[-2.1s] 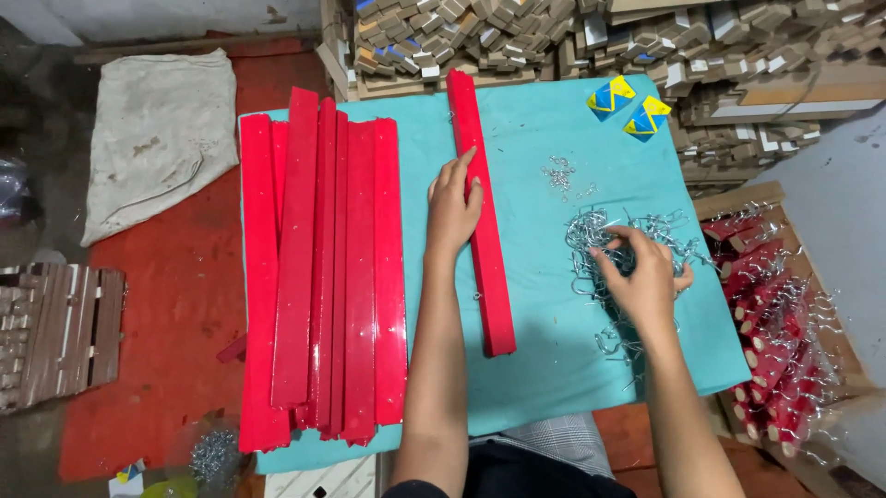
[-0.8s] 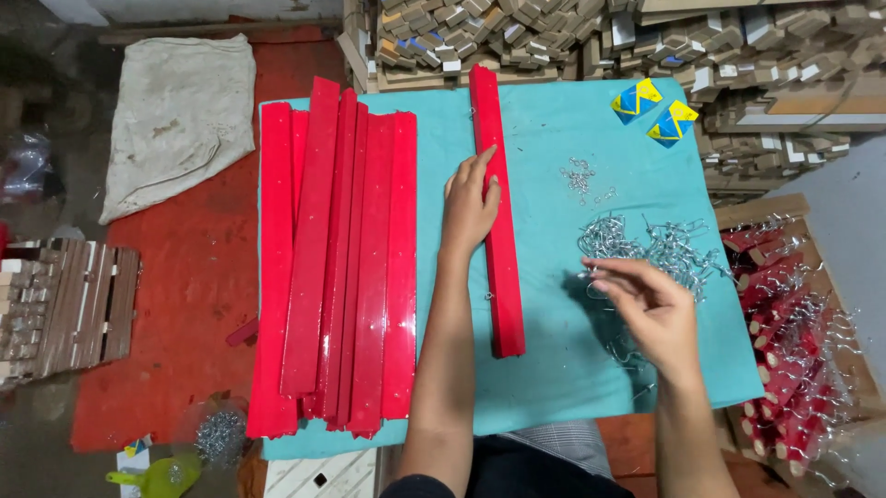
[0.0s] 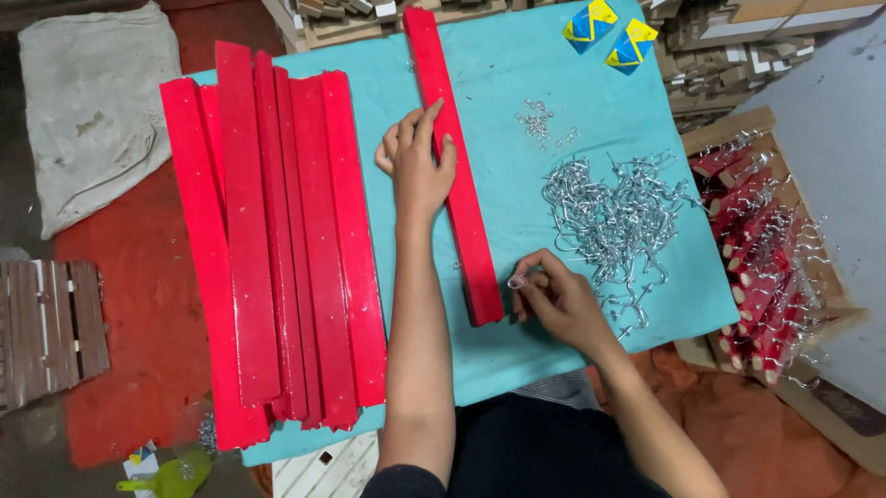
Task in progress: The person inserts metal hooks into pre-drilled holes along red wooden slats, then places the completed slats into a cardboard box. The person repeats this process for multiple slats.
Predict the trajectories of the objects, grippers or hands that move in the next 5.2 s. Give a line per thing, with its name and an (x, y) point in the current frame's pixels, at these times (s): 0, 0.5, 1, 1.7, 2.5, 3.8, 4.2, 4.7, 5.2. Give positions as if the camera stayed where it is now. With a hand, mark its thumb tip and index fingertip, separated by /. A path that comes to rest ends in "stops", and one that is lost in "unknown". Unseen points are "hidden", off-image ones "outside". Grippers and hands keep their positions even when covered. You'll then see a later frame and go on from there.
metal hook: (516, 282) (506, 291) (492, 303) stops
metal hook: hidden hidden hidden hidden (540, 185) (445, 155) (458, 156) stops
right hand: (521, 283)/(517, 276) (513, 289)/(508, 292) (493, 304)/(495, 304) (546, 234)/(553, 214) (553, 188)/(549, 177) (467, 161)/(443, 149) (505, 224)/(494, 202) (501, 222)/(501, 214) (494, 218)/(496, 216)

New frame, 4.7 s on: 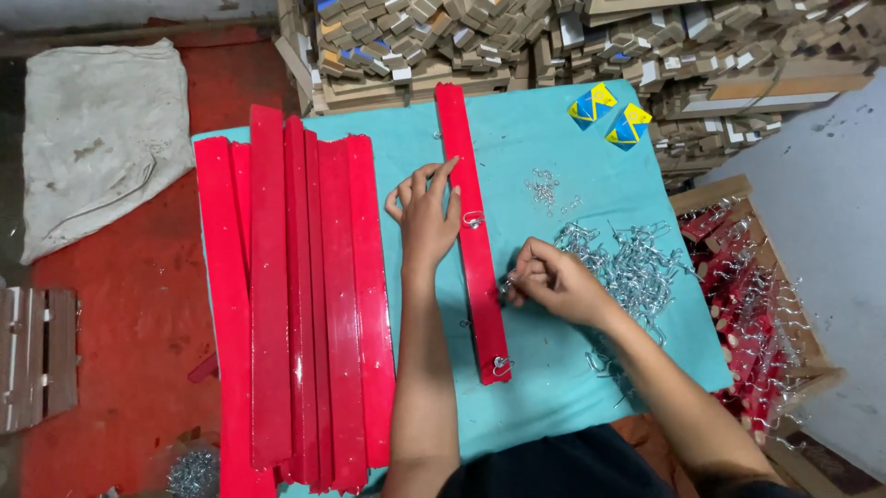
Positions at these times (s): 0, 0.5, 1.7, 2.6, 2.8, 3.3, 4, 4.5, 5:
metal hook: hidden hidden hidden (519, 176) (475, 161) (456, 161) (458, 152) (482, 142) (476, 135)
left hand: (456, 192)/(456, 161) (455, 193)/(455, 162) (457, 194)/(459, 161) (457, 184)/(454, 154) (463, 174)/(464, 145) (447, 168)/(452, 161) (455, 166)/(453, 158) (454, 179)/(460, 150) (456, 181)/(459, 152)
right hand: (512, 284)/(513, 277) (506, 281)/(508, 279) (500, 298)/(504, 288) (516, 174)/(516, 175) (479, 163)/(475, 163) (453, 169)/(450, 165) (459, 162)/(452, 154) (483, 145)/(479, 141) (480, 140)/(475, 134)

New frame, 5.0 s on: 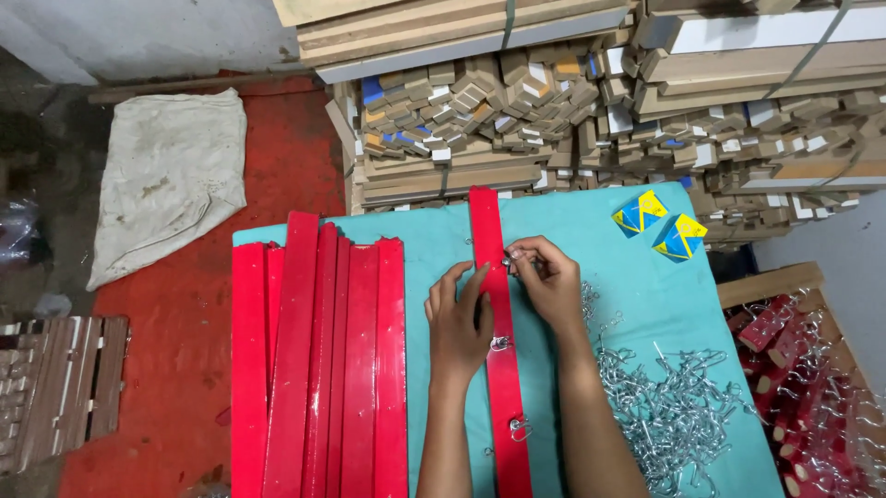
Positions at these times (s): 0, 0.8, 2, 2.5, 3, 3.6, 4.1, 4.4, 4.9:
red wooden slat: (501, 353) (503, 351) (503, 353) (498, 364) (499, 376) (501, 364) (498, 372) (497, 367) (499, 365)
metal hook: (507, 260) (501, 256) (489, 285) stops
metal hook: hidden hidden (602, 363) (646, 360) (529, 290) (484, 287) (509, 218) (500, 210) (501, 211)
left hand: (484, 297)/(488, 268) (478, 298)/(486, 249) (526, 309)/(473, 246) (515, 333)/(465, 247) (526, 325)/(472, 243) (480, 282)/(481, 296) (497, 293)/(470, 252) (495, 302)/(481, 263) (497, 298)/(484, 260)
right hand: (512, 253)/(507, 248) (504, 256)/(504, 258) (593, 376)/(599, 352) (646, 363)/(646, 352) (540, 271)/(529, 274) (479, 272)/(476, 267) (524, 201)/(504, 215) (511, 197)/(496, 209) (513, 198)/(500, 212)

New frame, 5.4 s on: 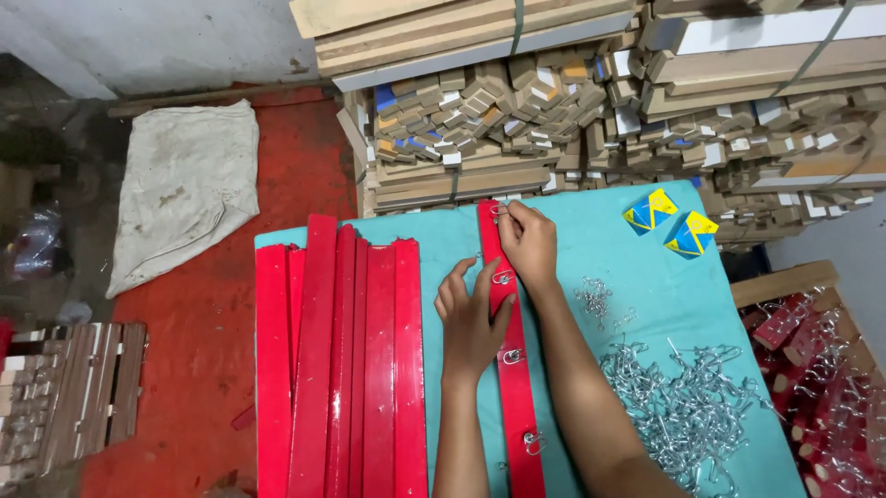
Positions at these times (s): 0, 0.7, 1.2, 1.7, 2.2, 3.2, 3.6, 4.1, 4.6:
red wooden slat: (512, 362) (507, 364) (513, 366) (505, 370) (504, 380) outside outside (815, 381) outside
left hand: (510, 297)/(497, 261) (516, 313)/(489, 253) (532, 317)/(479, 247) (491, 283)/(460, 250) (482, 276)/(451, 248) outside/(850, 445) outside (818, 396)/(789, 374) outside
right hand: (504, 212)/(511, 233) (519, 204)/(515, 208) (512, 206)/(512, 209) (502, 213)/(492, 205) (484, 363)/(504, 305) outside outside (852, 364)/(833, 375) (873, 380)/(863, 371)

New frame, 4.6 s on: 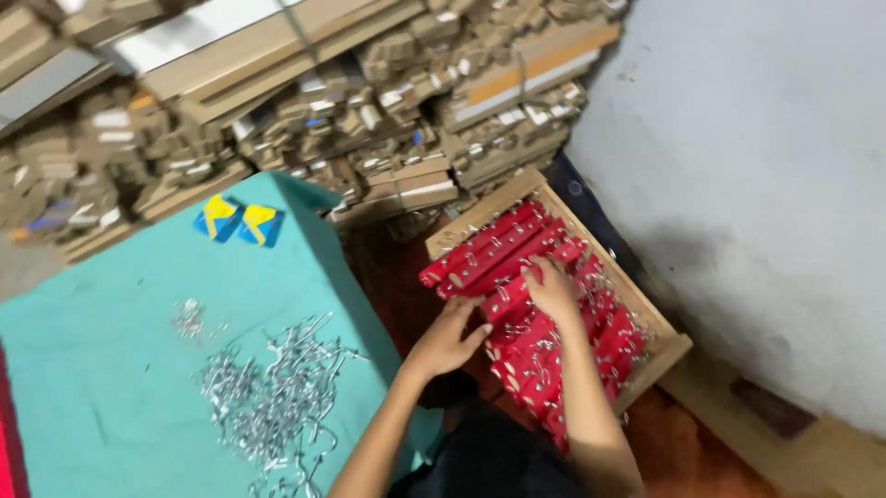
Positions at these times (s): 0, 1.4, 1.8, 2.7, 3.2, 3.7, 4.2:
red wooden slat: (7, 429) outside outside (45, 421) (92, 424) (128, 446) (114, 452)
left hand: (489, 326)/(485, 300) outside outside outside outside (11, 487)/(17, 446) outside
right hand: (522, 268)/(530, 260) outside outside/(86, 471) (4, 487)/(12, 463) (44, 372)/(53, 347) (219, 472)/(205, 457) outside

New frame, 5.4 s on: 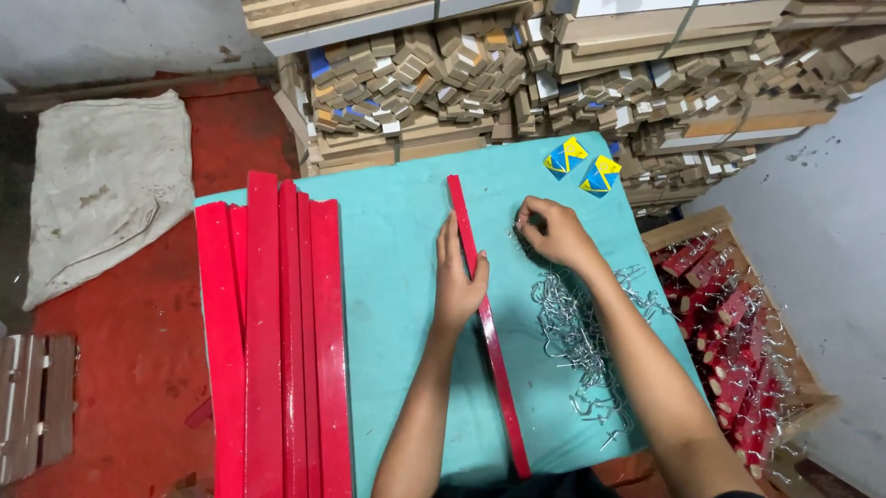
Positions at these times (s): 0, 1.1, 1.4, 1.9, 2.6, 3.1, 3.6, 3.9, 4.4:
small metal screw eye: (521, 225) (469, 215) (465, 203) (465, 215) stops
right hand: (521, 229)/(519, 223) (476, 221)/(474, 218) (475, 215)/(463, 197) (472, 220)/(462, 209) (466, 217)/(468, 209) (465, 218)/(473, 222) stops

